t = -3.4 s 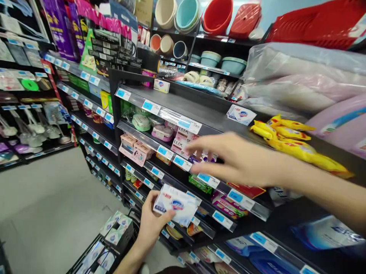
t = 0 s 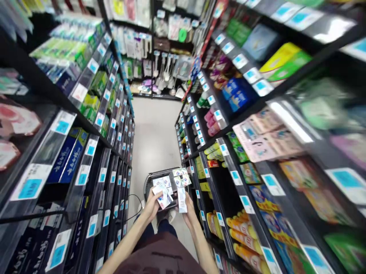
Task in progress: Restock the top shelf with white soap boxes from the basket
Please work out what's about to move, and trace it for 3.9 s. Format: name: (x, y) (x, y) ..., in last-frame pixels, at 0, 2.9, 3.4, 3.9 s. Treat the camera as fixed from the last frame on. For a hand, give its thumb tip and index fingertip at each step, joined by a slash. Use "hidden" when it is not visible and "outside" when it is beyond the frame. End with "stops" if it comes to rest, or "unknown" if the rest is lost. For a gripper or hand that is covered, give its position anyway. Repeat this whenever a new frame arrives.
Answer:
white and blue soap box: (163, 196) hidden outside hidden

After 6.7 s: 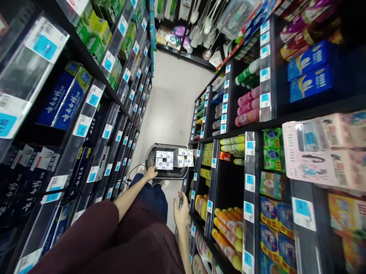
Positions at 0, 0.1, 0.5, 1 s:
white and green soap box: (181, 161) (181, 161) (182, 158) (168, 164)
left hand: (159, 171)/(157, 170) (160, 173)/(159, 171) (159, 180)/(162, 177) (170, 168)/(168, 164)
right hand: (176, 192)/(181, 186) (176, 187)/(182, 182) (178, 162)/(186, 159) (173, 170)/(176, 165)

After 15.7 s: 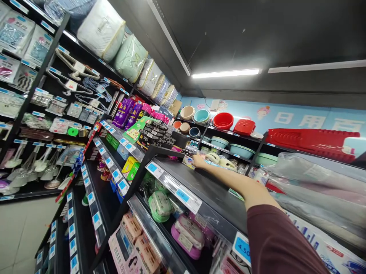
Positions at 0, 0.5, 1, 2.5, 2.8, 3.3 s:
right hand: (190, 163)/(192, 159) (193, 157)/(198, 155) outside unknown

